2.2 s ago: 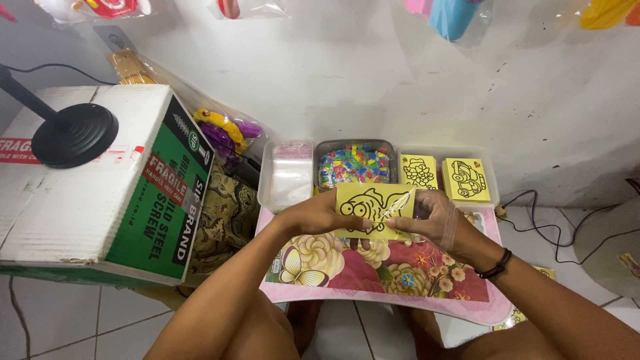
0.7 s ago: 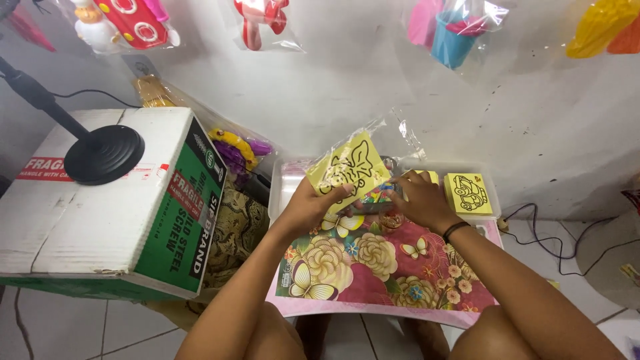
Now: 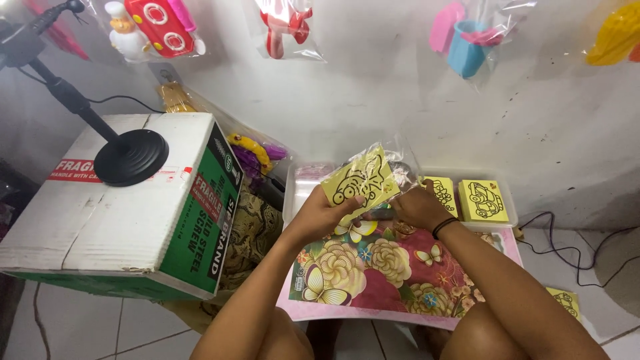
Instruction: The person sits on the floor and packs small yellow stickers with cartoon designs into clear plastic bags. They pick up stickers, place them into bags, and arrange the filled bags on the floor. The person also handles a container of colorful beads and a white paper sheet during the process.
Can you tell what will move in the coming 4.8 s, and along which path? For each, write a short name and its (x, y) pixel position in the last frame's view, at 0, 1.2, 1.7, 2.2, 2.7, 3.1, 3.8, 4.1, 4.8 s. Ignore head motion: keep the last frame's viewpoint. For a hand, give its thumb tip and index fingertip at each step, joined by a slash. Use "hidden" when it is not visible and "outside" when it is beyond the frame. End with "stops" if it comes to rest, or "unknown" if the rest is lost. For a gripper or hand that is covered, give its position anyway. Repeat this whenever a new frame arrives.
yellow fish sticker in clear plastic bag: (361, 182) (397, 200) (402, 211) (406, 232) (412, 232) (418, 237) (420, 242) (425, 243) (425, 246)
small bunch of colorful beads: hidden (465, 177) (487, 193) (451, 220) (427, 221) (417, 228) stops
left hand: (358, 200)/(361, 199) (391, 219)/(393, 208) (396, 228)/(400, 219) (399, 247)/(397, 233) (398, 243)/(405, 231) (407, 249)/(407, 233) (409, 242)/(406, 238) (410, 245)/(409, 244) (408, 244)/(405, 253)
right hand: (395, 204)/(402, 211) (481, 174)/(484, 162) (502, 192)/(505, 180) (470, 223)/(477, 215) (445, 219)/(454, 201) (431, 229)/(439, 230) (445, 231)/(441, 233) stops

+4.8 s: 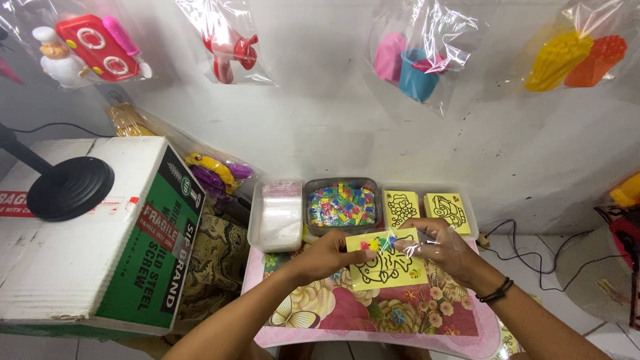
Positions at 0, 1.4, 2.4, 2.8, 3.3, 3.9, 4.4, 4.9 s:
yellow fish sticker in clear plastic bag: (386, 258) (385, 256) (380, 251) (381, 250) (381, 249) (369, 220) (378, 214) (376, 234)
small bunch of colorful beads: (379, 243) (378, 241) (376, 238) (376, 237) (377, 237) (363, 212) (370, 209) (369, 231)
left hand: (369, 257)/(366, 266) (368, 251)/(367, 261) (363, 243)/(364, 255) (359, 240)/(364, 250) (361, 241)/(365, 248) (350, 217)/(354, 225) (358, 219)/(363, 224) (370, 252)/(372, 237)
right hand: (401, 246)/(402, 246) (397, 246)/(398, 244) (398, 246)/(398, 239) (400, 247)/(396, 229) (390, 267)/(392, 194) (449, 192)/(413, 194) (396, 229)/(394, 241) (397, 233)/(403, 245)

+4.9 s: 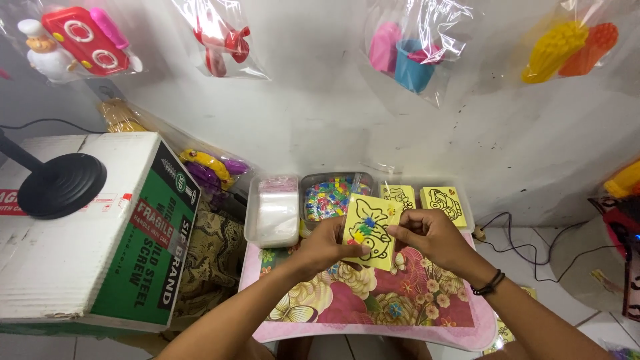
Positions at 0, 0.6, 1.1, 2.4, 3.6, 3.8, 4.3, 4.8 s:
yellow fish sticker in clear plastic bag: (371, 231) (364, 219) (365, 220) (364, 221) (364, 222) (364, 222) (366, 222) (375, 219)
left hand: (365, 250)/(367, 234) (362, 241)/(363, 221) (363, 240)/(362, 220) (370, 234)/(359, 222) (374, 230)/(358, 224) (374, 230)/(359, 223) (375, 231)/(361, 225) (350, 234)/(357, 212)
right hand: (392, 230)/(398, 242) (397, 230)/(387, 222) (390, 243)/(388, 222) (387, 257)/(386, 208) (393, 252)/(378, 215) (391, 251)/(379, 211) (389, 250)/(378, 208) (402, 232)/(396, 217)

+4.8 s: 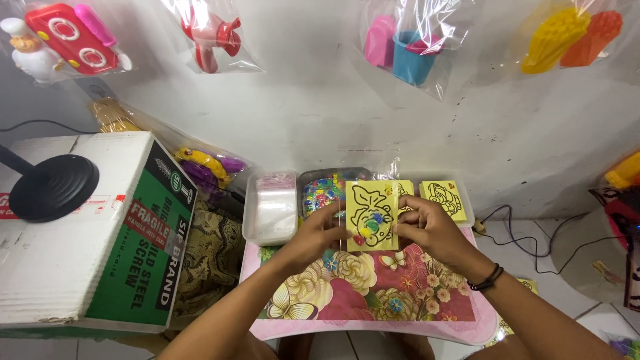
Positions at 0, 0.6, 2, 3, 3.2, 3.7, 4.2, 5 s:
yellow fish sticker in clear plastic bag: (372, 215) (367, 236) (374, 233) (377, 232) (378, 240) (379, 241) (372, 242) (371, 243)
small bunch of colorful beads: (370, 226) (369, 249) (375, 248) (380, 245) (382, 258) (383, 258) (373, 258) (373, 260)
left hand: (347, 230)/(354, 208) (338, 205)/(347, 206) (347, 211)/(347, 201) (344, 208)/(350, 215) (343, 207)/(347, 216) (355, 212)/(359, 201) (349, 213)/(352, 222) (351, 208)/(351, 221)
right hand: (399, 228)/(393, 213) (392, 220)/(384, 213) (402, 209)/(393, 198) (405, 209)/(395, 206) (406, 209)/(395, 208) (408, 208)/(396, 208) (401, 212)/(395, 214) (386, 236)/(389, 215)

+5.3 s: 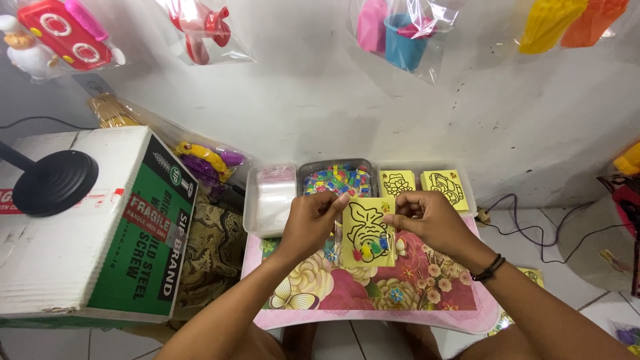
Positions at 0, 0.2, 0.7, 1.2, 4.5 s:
yellow fish sticker in clear plastic bag: (368, 232) (374, 230) (409, 224) (489, 220) (471, 267)
small bunch of colorful beads: (371, 248) (379, 244) (418, 239) (498, 234) hidden
left hand: (346, 196)/(344, 216) (347, 202)/(347, 220) (347, 233)/(347, 240) (346, 258)/(346, 254) unknown
right hand: (387, 218)/(392, 219) (391, 214)/(396, 216) (426, 204)/(422, 205) (509, 199)/(506, 203) (478, 273)/(481, 259)

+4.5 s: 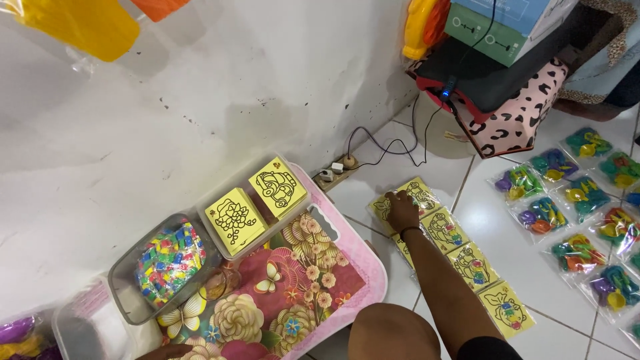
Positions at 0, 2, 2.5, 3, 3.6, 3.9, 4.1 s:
yellow fish sticker in clear plastic bag: (385, 208) (383, 210) (384, 210) (353, 224) stops
right hand: (392, 211)/(387, 196) (381, 214)/(374, 205) (383, 206)/(379, 198) (359, 195)/(355, 191) (141, 330)/(125, 305) outside (203, 348)/(215, 352)

